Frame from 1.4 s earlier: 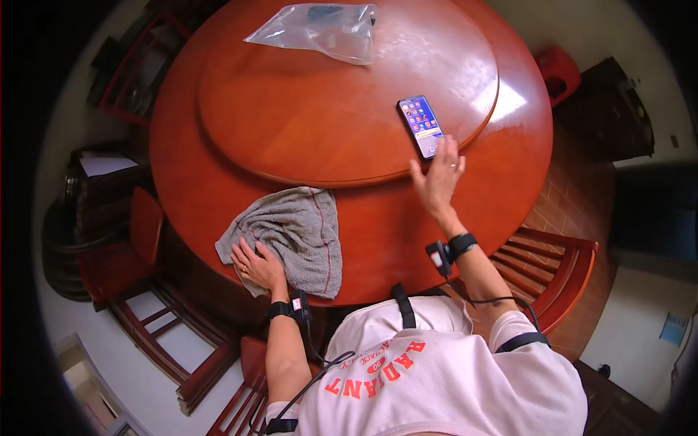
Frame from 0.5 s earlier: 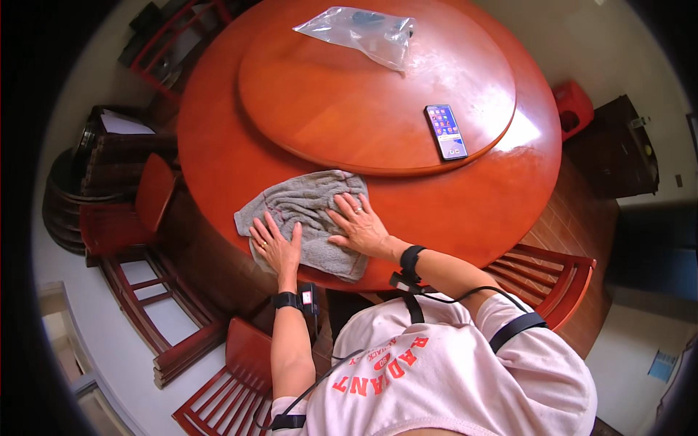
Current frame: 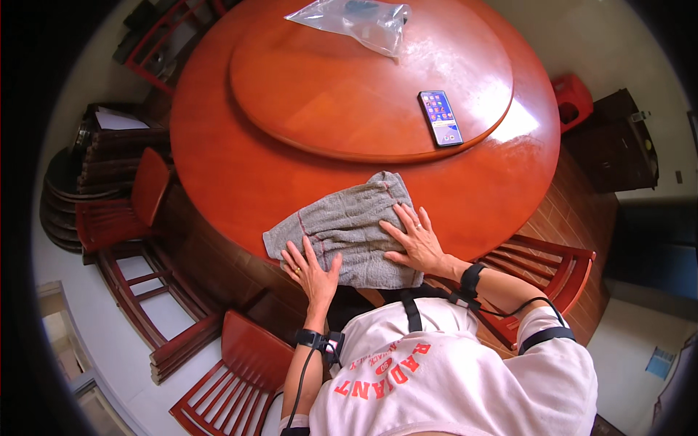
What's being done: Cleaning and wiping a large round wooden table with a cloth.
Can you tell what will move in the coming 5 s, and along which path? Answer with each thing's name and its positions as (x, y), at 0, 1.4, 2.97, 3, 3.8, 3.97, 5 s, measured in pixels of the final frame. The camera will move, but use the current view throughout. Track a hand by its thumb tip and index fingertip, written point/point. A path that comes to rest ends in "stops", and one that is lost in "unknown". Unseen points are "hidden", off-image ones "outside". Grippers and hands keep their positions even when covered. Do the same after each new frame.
gray cloth with red stripes: (349, 234) (296, 231) (280, 234) (282, 233) (366, 218) (362, 210) (358, 225)
left hand: (339, 257)/(304, 237) (273, 236)/(240, 231) (240, 225)/(211, 252) (241, 224)/(212, 251) (337, 214)/(297, 238) (339, 212)/(296, 233) (335, 228)/(308, 256)
right hand: (386, 255)/(384, 222) (307, 220)/(307, 194) (278, 245)/(275, 206) (278, 244)/(277, 205) (378, 222)/(374, 192) (375, 213)/(370, 184) (384, 229)/(376, 207)

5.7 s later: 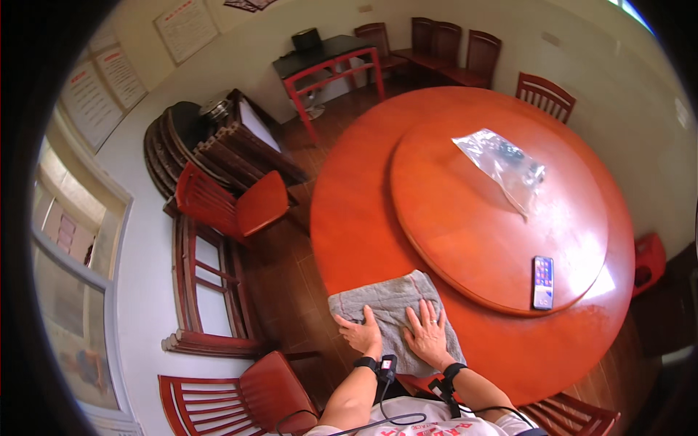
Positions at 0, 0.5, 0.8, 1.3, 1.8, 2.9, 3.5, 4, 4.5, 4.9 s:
gray cloth with red stripes: (395, 318) (377, 294) (375, 296) (372, 296) (384, 310) (417, 310) (431, 313) (428, 313) (412, 297) (405, 269)
left hand: (367, 307)/(334, 316) (343, 280)/(311, 290) (340, 277)/(309, 288) (337, 277)/(304, 288) (347, 291)/(312, 300) (394, 285)/(351, 284) (406, 291)/(365, 293) (404, 294)/(364, 296) (386, 280)/(349, 280) (372, 248)/(337, 252)
right hand: (407, 329)/(412, 309) (383, 307)/(390, 283) (380, 306)/(386, 282) (375, 306)/(381, 282) (387, 320)/(394, 294) (434, 307)/(446, 283) (448, 314)/(457, 290) (446, 313)/(455, 291) (426, 300)/(435, 278) (409, 268)/(419, 248)

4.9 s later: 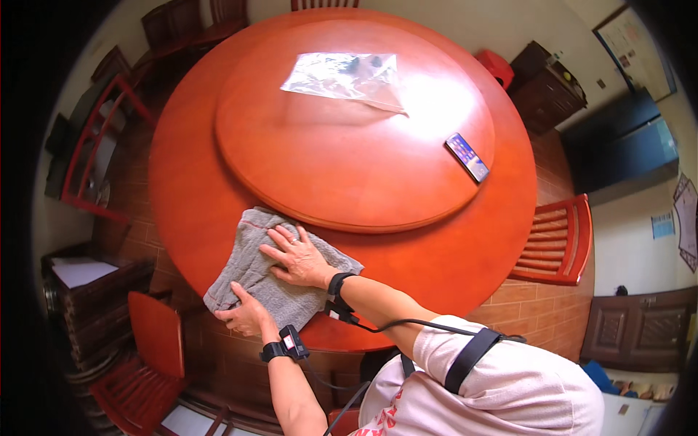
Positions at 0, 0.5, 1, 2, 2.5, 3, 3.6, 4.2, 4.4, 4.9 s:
gray cloth with red stripes: (273, 272) (272, 275) (270, 271) (271, 273) (269, 268) (253, 259) (271, 288) (375, 225) (379, 216) (391, 201)
left hand: (233, 282)/(216, 313) (229, 280)/(211, 311) (228, 277)/(210, 308) (229, 279)/(211, 311) (226, 276)/(208, 308) (240, 272)/(209, 280) (263, 298)/(240, 286) (368, 229)/(365, 202) (369, 220)/(367, 192) (380, 209)/(377, 182)
right hand: (275, 270)/(265, 246) (271, 268)/(261, 245) (270, 266)/(260, 241) (270, 268)/(260, 243) (268, 265)/(258, 239) (250, 261)/(242, 232) (282, 299)/(267, 278) (384, 247)/(389, 220) (384, 235)/(392, 209) (397, 212)/(408, 191)

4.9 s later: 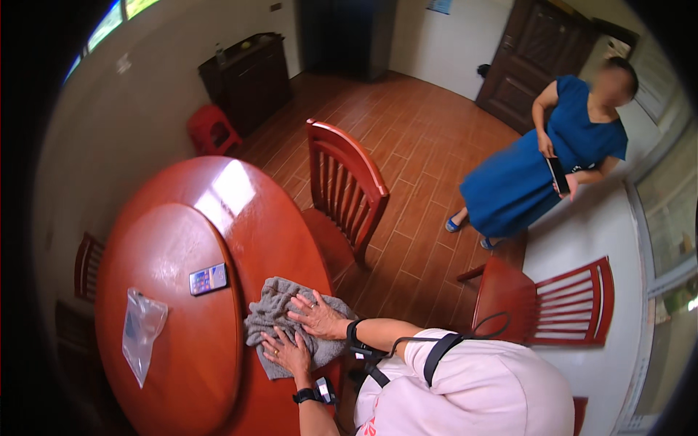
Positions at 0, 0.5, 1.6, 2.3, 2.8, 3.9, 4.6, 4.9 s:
gray cloth with red stripes: (292, 327) (294, 317) (311, 347) (319, 353) (326, 379) (321, 430) (297, 427) (297, 423)
left hand: (297, 336)/(274, 328) (296, 327)/(272, 316) (309, 348)/(280, 340) (318, 355)/(293, 348) (339, 384)/(315, 381) outside outside outside
right hand: (303, 329)/(289, 313) (308, 327)/(301, 305) (316, 343)/(316, 319) (322, 345)/(322, 320) (335, 371)/(324, 351) (347, 429)/(323, 418) (323, 429)/(298, 424) (320, 427)/(298, 424)

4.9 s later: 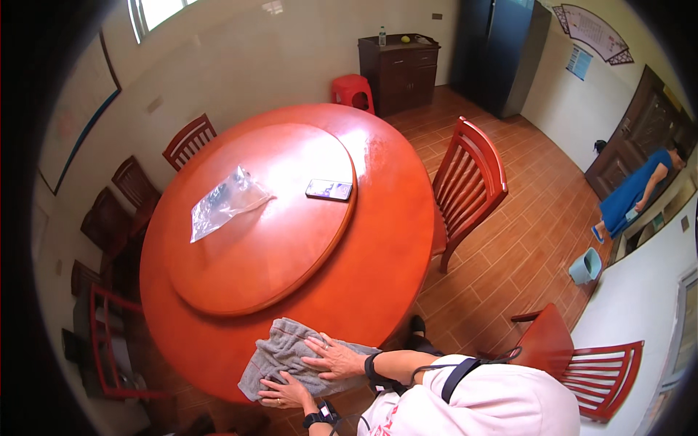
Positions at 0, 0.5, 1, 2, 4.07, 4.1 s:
gray cloth with red stripes: (300, 362) (299, 368) (302, 371) (302, 378) (352, 396) (352, 374)
left hand: (282, 374)/(261, 383) (286, 378)/(265, 385) (289, 381)/(267, 387) (294, 363)/(269, 369) (354, 411)/(358, 412) (358, 411)/(369, 406)
right hand: (321, 377)/(303, 360) (327, 378)/(310, 363) (329, 380)/(312, 367) (340, 242)/(337, 217) (338, 340)/(333, 334) (339, 338)/(335, 333)

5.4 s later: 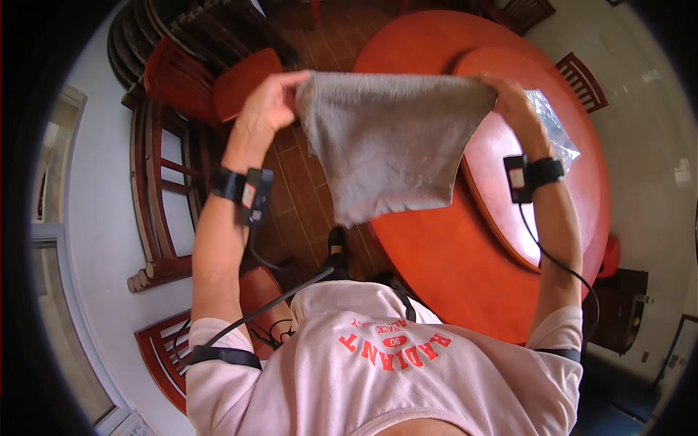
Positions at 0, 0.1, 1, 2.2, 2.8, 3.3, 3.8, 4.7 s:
gray cloth with red stripes: (390, 136) (407, 109) (392, 180) (400, 169) (391, 179) (414, 195) (398, 178) (384, 174)
left hand: (305, 72)/(319, 72) (317, 42)/(334, 43) (326, 220)/(331, 212) (326, 126)/(321, 120) (343, 172)/(345, 173) (370, 156)/(373, 148) (360, 154)/(367, 159) (381, 198)/(378, 170)
right hand: (486, 91)/(480, 78) (512, 62)/(502, 61) (457, 244)/(455, 249) (470, 159)/(470, 157) (436, 192)/(455, 193) (461, 223)/(465, 212) (404, 192)/(417, 174) (394, 200)/(411, 179)

